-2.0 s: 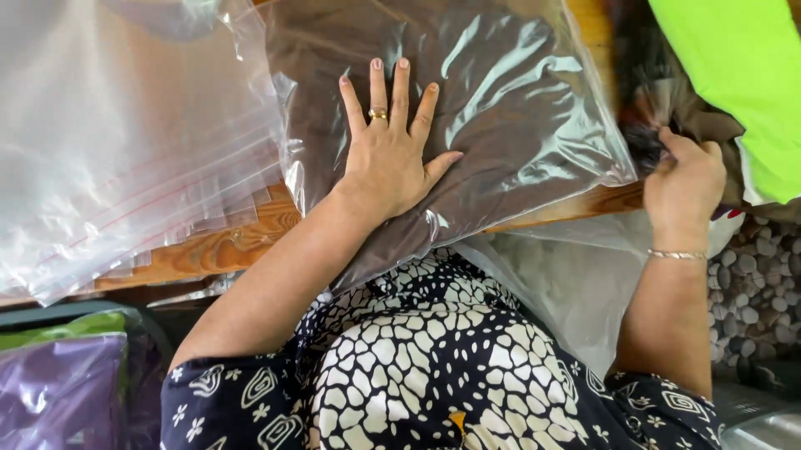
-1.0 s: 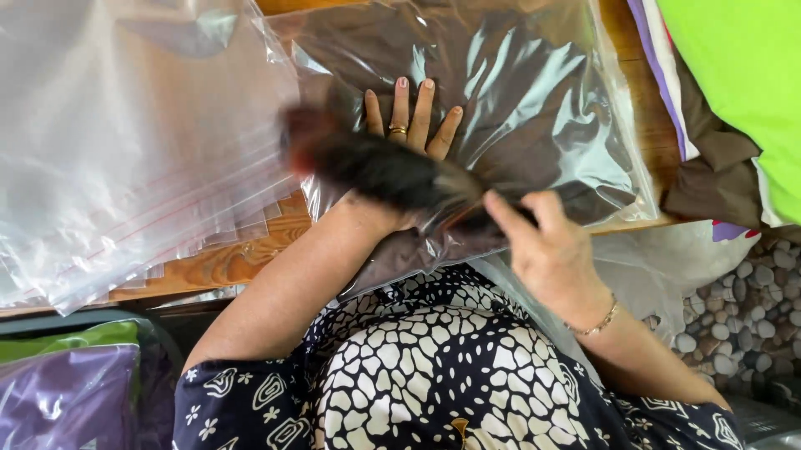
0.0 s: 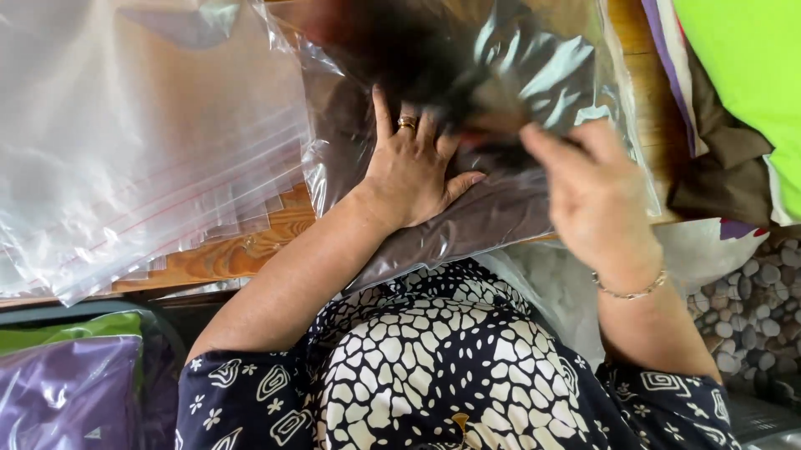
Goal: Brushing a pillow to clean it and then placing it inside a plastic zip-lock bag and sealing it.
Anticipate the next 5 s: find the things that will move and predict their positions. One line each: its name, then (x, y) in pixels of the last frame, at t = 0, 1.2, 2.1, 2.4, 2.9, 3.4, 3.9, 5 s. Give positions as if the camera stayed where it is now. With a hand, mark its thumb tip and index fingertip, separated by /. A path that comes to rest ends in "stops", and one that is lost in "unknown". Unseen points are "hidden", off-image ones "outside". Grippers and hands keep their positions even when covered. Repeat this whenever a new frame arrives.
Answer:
brown pillow in clear plastic bag: (461, 119) (467, 131) (465, 96) (461, 100) (462, 96) (465, 94) (464, 87) (451, 94)
dark feather duster: (425, 69) (514, 128) (555, 98) (655, 85) (638, 84) (439, 71) (406, 160) (585, 86)
left hand: (486, 176)/(454, 127) (488, 178)/(460, 101) (478, 174)/(452, 102) (469, 178)/(440, 105) (470, 180)/(441, 110) (467, 184)/(440, 115) (453, 194)/(433, 120) (469, 162)/(448, 161)
right hand: (558, 150)/(528, 129) (605, 235)/(590, 201) (619, 222)/(606, 187) (672, 178)/(671, 149) (669, 172)/(664, 143) (546, 145)/(526, 123) (542, 223)/(513, 202) (585, 177)/(596, 172)

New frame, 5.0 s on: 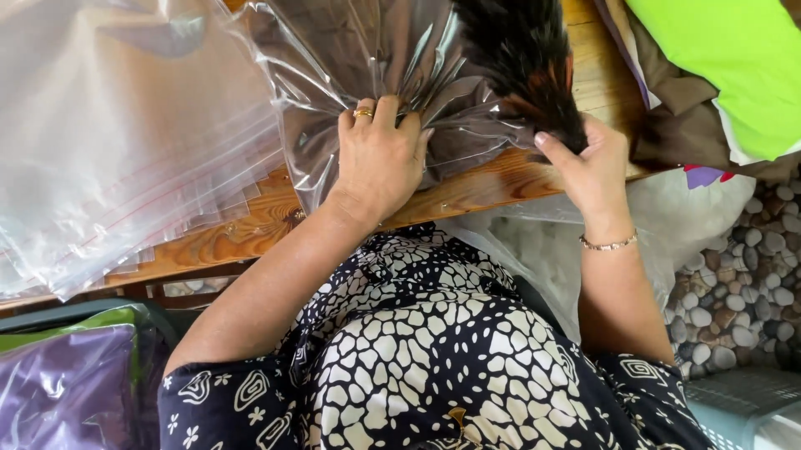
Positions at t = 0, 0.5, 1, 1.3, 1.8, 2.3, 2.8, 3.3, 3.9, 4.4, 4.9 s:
brown pillow in clear plastic bag: (400, 69) (436, 103) (426, 110) (444, 114) (443, 120) (445, 121) (448, 77) (452, 79) (432, 100) (425, 102) (430, 94)
dark feather duster: (526, 50) (519, 3) (421, 72) (529, 11) (552, 8) (558, 26) (542, 64) (488, 143) (483, 131) (432, 96) (370, 109)
left hand: (426, 131)/(407, 133) (534, 212)/(516, 147) (447, 141)/(410, 91) (461, 173)/(434, 110) (458, 182)/(429, 122) (457, 164)/(426, 104) (438, 127)/(409, 60) (467, 149)/(435, 75) (428, 208)/(430, 120) (439, 137)/(386, 117) (432, 141)/(399, 67)
right hand: (540, 136)/(550, 131) (535, 22)/outside (536, 136)/(512, 108) (587, 108)/(575, 65) (599, 81)/(593, 52) (601, 106)/(597, 71) (593, 166)/(591, 132) (562, 207)/(545, 171) (583, 199)/(564, 170) (546, 155)/(526, 127) (500, 140)/(464, 116)

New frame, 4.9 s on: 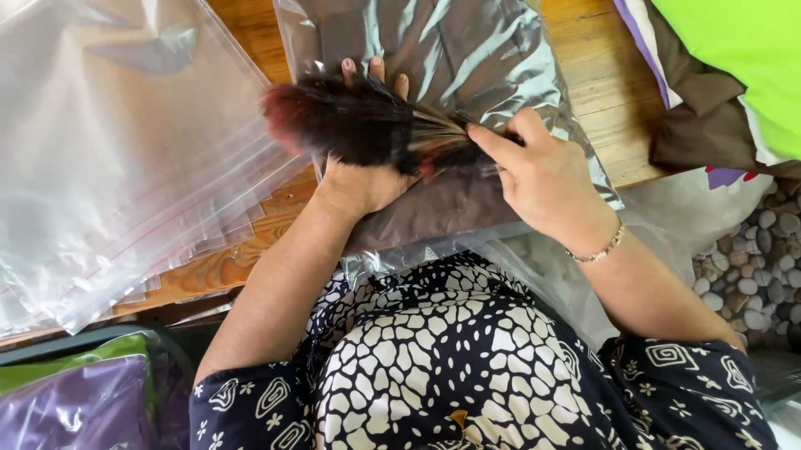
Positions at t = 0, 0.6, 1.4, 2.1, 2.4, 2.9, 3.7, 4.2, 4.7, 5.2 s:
dark feather duster: (376, 125) (353, 107) (419, 129) (422, 161) (592, 67) (509, 77) (502, 69) (433, 96) (515, 53) (575, 35)
right hand: (514, 153)/(475, 130) (485, 152)/(463, 135) (539, 188)/(522, 167) (567, 219)/(531, 194) (638, 172)/(634, 135) (575, 193)/(565, 154) (589, 170)/(578, 131) (568, 204)/(554, 180) (583, 158)/(578, 133) (614, 131)/(616, 98)

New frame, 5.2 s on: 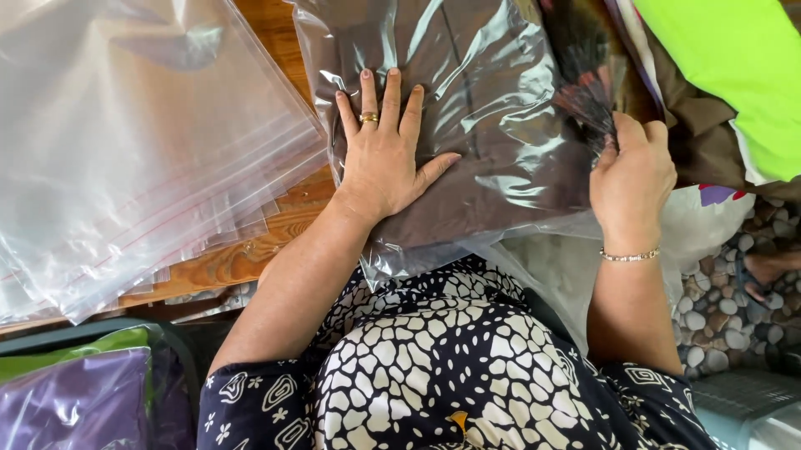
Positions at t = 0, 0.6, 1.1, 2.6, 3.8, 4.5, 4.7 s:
brown pillow in clear plastic bag: (448, 115) (447, 115) (456, 114) (458, 134) (453, 130) (600, 108) (619, 115)
dark feather duster: (582, 56) (536, 52) (572, 51) (626, 75) (592, 67) stops
left hand: (459, 156)/(417, 87) (459, 157)/(419, 87) (447, 138)/(411, 84) (428, 123)/(353, 79) (443, 128)/(402, 70) (448, 122)/(416, 73) (428, 91)/(443, 73)
right hand: (616, 147)/(618, 116) (578, 152)/(581, 120) (601, 150)/(604, 127) (646, 145)/(650, 129) (501, 134)/(507, 93) (703, 24)/(729, 23) (606, 42)/(702, 75)

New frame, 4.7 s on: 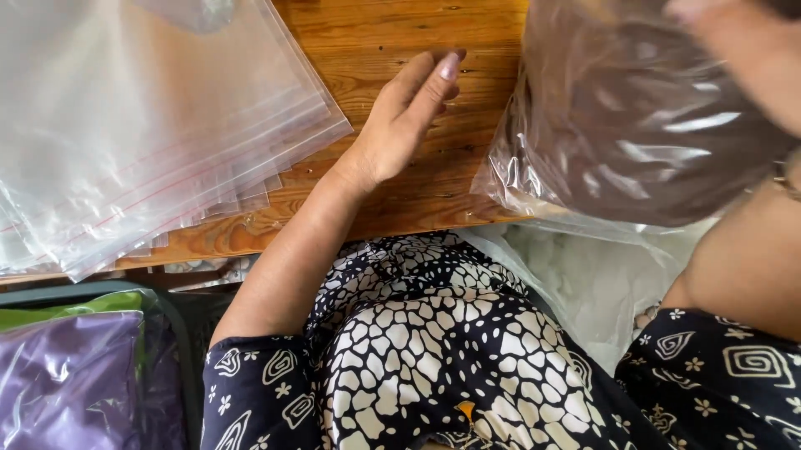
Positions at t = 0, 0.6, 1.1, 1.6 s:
brown pillow in clear plastic bag: (645, 106) (428, 110) (447, 110) (440, 120)
dark feather duster: (619, 56) (619, 56) (619, 56) (668, 19)
left hand: (445, 66)/(463, 51) (362, 54)/(335, 52) (375, 124)/(317, 31) (478, 178)/(450, 106)
right hand: (638, 27)/(738, 68) (525, 69)/(537, 49) (645, 60)/(674, 48) (663, 44)/(667, 24)

